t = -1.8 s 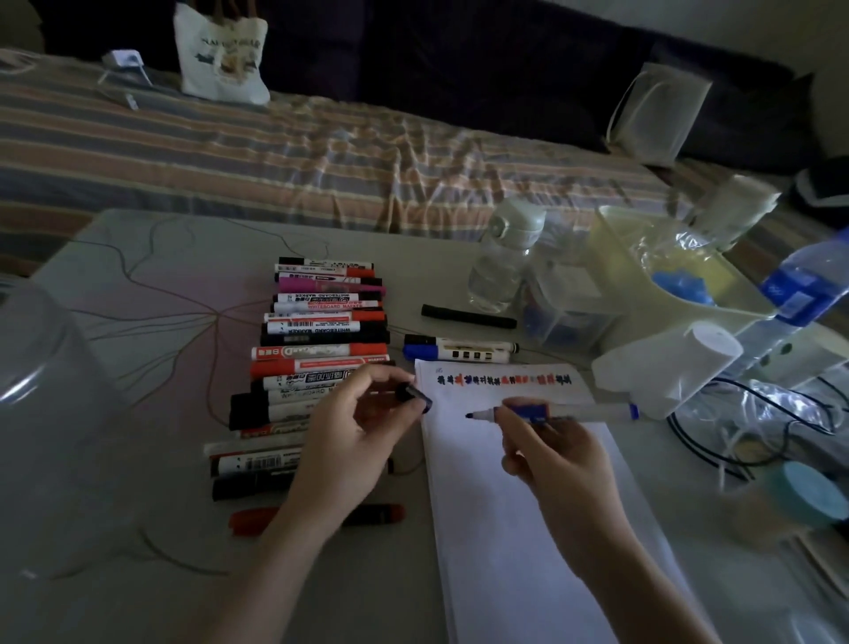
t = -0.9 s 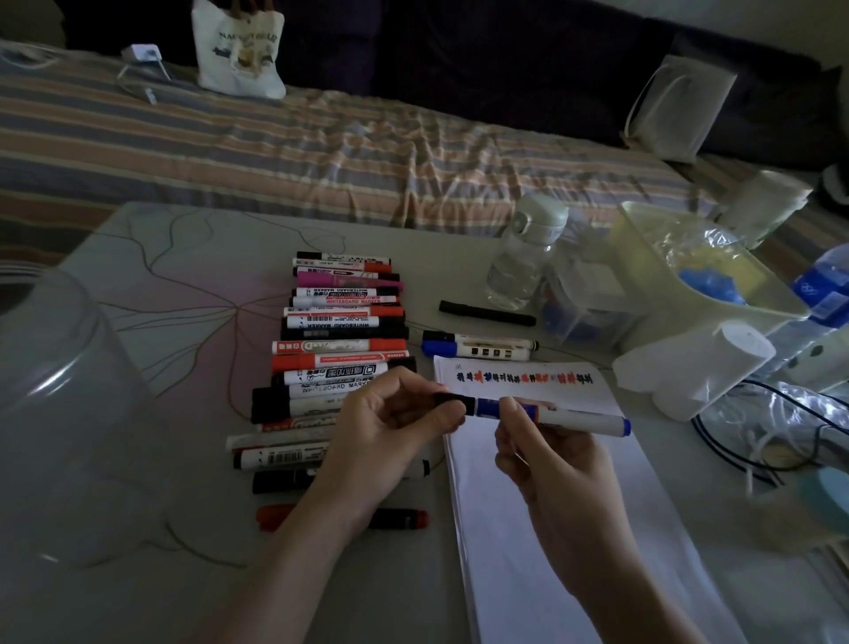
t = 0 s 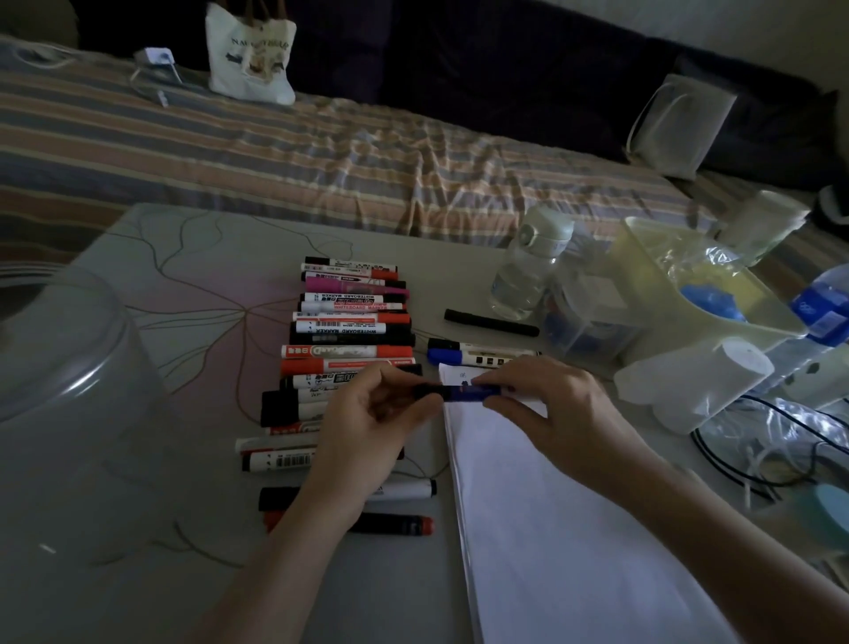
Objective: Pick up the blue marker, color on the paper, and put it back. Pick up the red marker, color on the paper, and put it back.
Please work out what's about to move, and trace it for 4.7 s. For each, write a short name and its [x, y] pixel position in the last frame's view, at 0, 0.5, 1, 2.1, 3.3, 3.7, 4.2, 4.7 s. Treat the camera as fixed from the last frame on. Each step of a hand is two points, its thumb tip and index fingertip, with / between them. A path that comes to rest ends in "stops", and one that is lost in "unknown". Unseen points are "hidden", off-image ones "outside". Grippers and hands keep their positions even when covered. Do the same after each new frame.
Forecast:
blue and white marker: [494, 392] [482, 332] [492, 332] stops
black marker with red cap: [361, 523] [361, 523] [351, 537] [511, 465] [530, 371] [527, 374] stops
left hand: [439, 403]/[428, 384] [429, 398]/[432, 387] [326, 499]/[344, 471] [427, 392]/[444, 395] [469, 435]/[466, 424] [465, 435]/[464, 426] stops
right hand: [487, 403]/[475, 376] [490, 328]/[482, 325] [381, 533]/[382, 496] [513, 479]/[502, 444] [488, 379]/[492, 386] [484, 382]/[484, 391] [481, 386]/[484, 396] [483, 388]/[485, 387]

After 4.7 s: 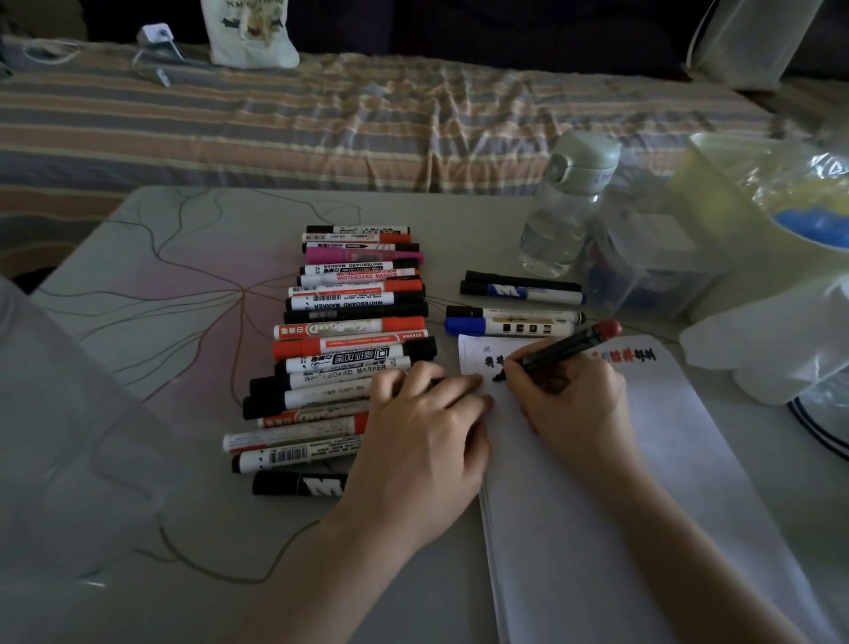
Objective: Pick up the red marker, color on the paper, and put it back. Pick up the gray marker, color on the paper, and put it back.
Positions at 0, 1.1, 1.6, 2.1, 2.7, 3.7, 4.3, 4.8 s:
black marker with red cap: [560, 349] [631, 377] [620, 404] [559, 415] [523, 410] [519, 300] stops
gray marker with black grip and cap: [332, 485] [332, 485] [332, 485] [332, 485] [332, 485] [332, 485] [429, 513] [492, 464]
left hand: [483, 424]/[491, 403] [437, 392]/[440, 342] [462, 401]/[451, 383] [477, 418]/[478, 394] [466, 412]/[464, 386] [354, 376]/[375, 357] [370, 459]/[406, 423] [447, 404]/[468, 398]
right hand: [510, 362]/[513, 360] [607, 362]/[573, 364] [588, 402]/[570, 402] [568, 400]/[532, 418] [526, 434]/[514, 420] [395, 495]/[403, 455] [474, 548]/[464, 574] [516, 492]/[532, 554]

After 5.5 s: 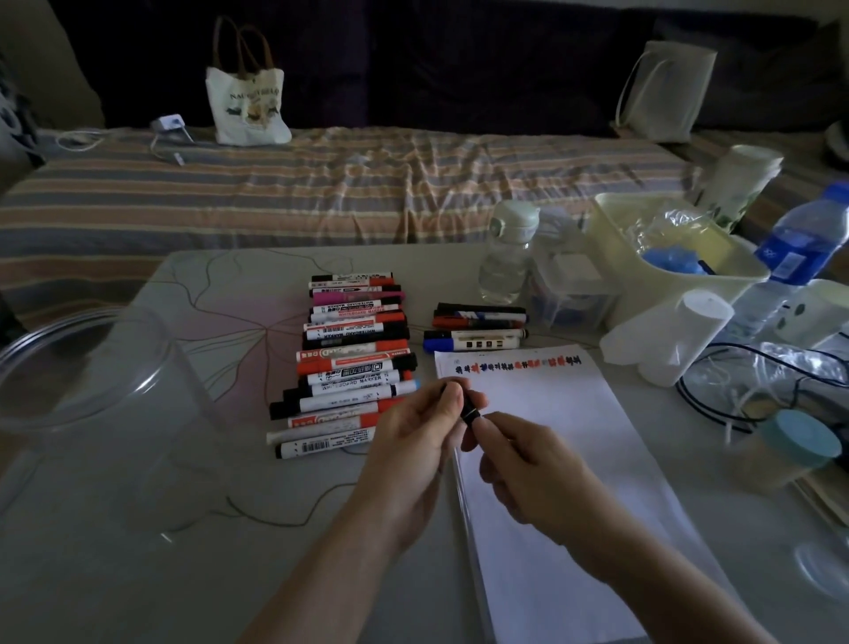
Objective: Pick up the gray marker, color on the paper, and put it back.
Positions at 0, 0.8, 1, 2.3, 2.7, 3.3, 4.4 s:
gray marker with black grip and cap: [478, 421] [519, 405] [576, 370] [514, 350] [515, 350] [512, 353] [495, 359]
left hand: [458, 392]/[476, 389] [447, 395]/[449, 380] [453, 409]/[456, 394] [464, 417]/[461, 407] [465, 418]/[462, 407] [435, 422]/[446, 397] [443, 381]/[440, 367]
right hand: [475, 420]/[465, 454] [546, 407]/[527, 351] [528, 373]/[518, 374] [476, 366]/[481, 382] [474, 367]/[478, 377] [473, 373]/[479, 380] [481, 360]/[476, 375]

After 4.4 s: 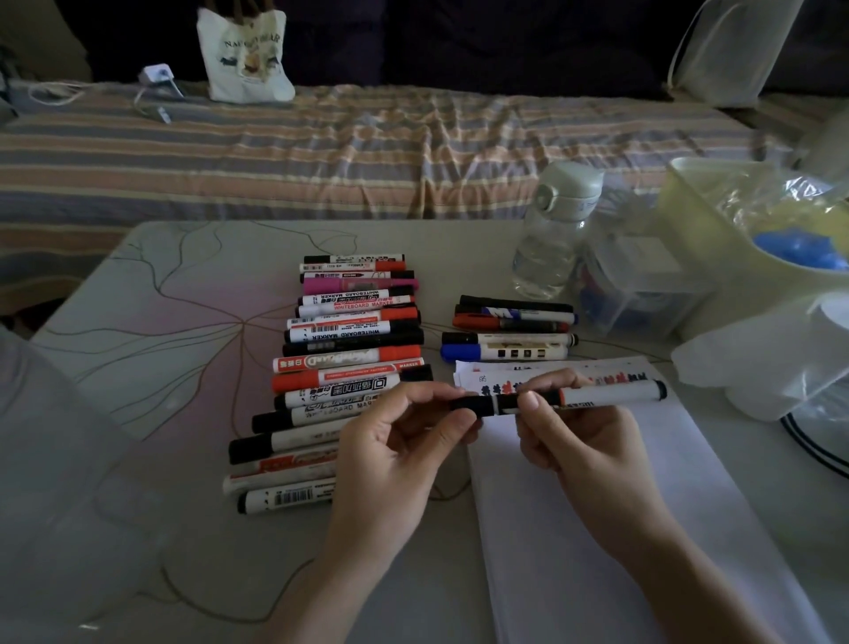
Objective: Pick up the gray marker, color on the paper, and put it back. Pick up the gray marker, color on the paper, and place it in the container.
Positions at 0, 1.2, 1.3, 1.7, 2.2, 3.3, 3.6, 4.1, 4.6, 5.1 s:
gray marker with black grip and cap: [557, 398] [504, 394] [528, 323] [513, 325] stops
gray-white marker with black cap: [305, 494] [305, 494] [305, 494] [305, 494] [318, 545] outside [570, 596] [571, 553] [847, 522] [686, 405]
left hand: [471, 420]/[467, 397] [393, 438]/[387, 397] [376, 465]/[362, 416] [324, 512]/[321, 473] [326, 515]/[333, 490] [429, 465]/[470, 434] [471, 420]/[489, 419] [434, 381]/[450, 401] [431, 445]/[461, 453] [462, 477]/[476, 439]
right hand: [530, 393]/[518, 409] [540, 384]/[525, 375] [576, 320]/[563, 308] [550, 320]/[541, 312] [383, 521]/[373, 478] [496, 532]/[445, 583] [521, 513]/[527, 548] [539, 510]/[545, 493] [691, 438]/[660, 394] [562, 379]/[559, 386]

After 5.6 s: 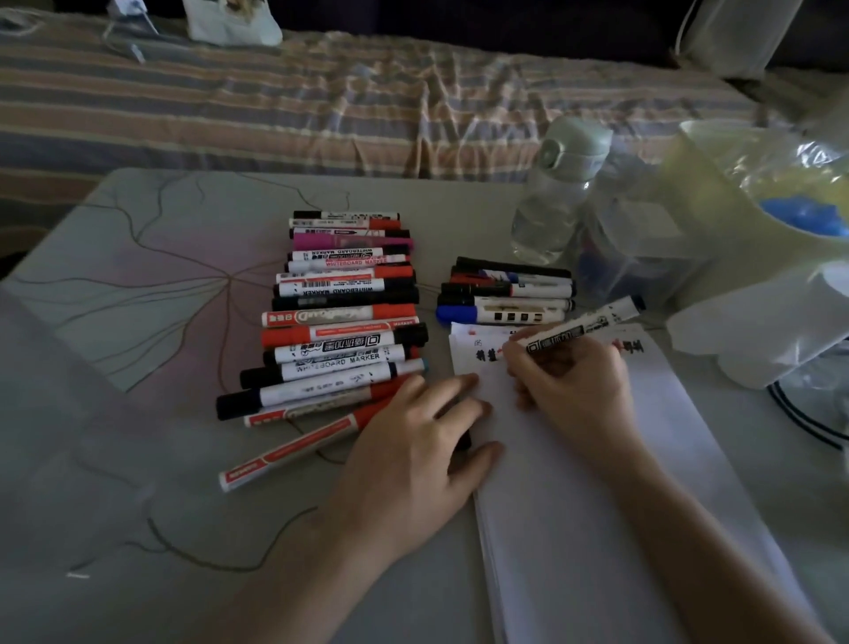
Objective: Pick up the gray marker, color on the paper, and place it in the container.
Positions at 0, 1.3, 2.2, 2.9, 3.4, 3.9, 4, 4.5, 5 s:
gray-white marker with black cap: [577, 328] [564, 331] [573, 329] [664, 385] [675, 563] [645, 552] [643, 558] [611, 569] [408, 470]
left hand: [496, 443]/[485, 406] [494, 443]/[483, 407] [492, 443]/[487, 399] [422, 486]/[426, 441] [389, 612]/[401, 521] [404, 606]/[412, 534] [418, 639]/[423, 572] [423, 593]/[422, 583] [206, 509]/[204, 455]
right hand: [510, 342]/[516, 371] [498, 347]/[504, 376] [509, 343]/[516, 374] [607, 397]/[564, 410] outside/[584, 636] outside outside outside outside/[447, 630]

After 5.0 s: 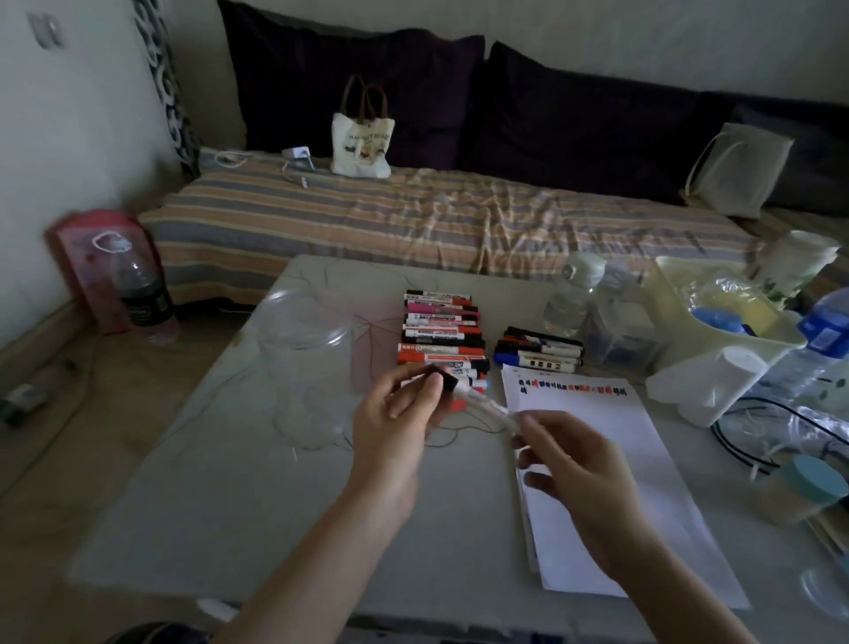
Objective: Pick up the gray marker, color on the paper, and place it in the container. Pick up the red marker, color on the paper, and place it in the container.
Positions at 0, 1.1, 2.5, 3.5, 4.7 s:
gray-white marker with black cap: [488, 406] hidden [310, 384] stops
red and white marker: [454, 405] [419, 415] [522, 435] [584, 372] [570, 379]
left hand: [437, 381]/[433, 369] [340, 314]/[328, 308] [491, 397]/[496, 390] [528, 416]/[523, 393] [537, 428]/[529, 406]
right hand: [522, 425]/[511, 424] [443, 425]/[432, 407] [532, 430]/[520, 436] [589, 379]/[593, 352] [538, 382]/[542, 384]

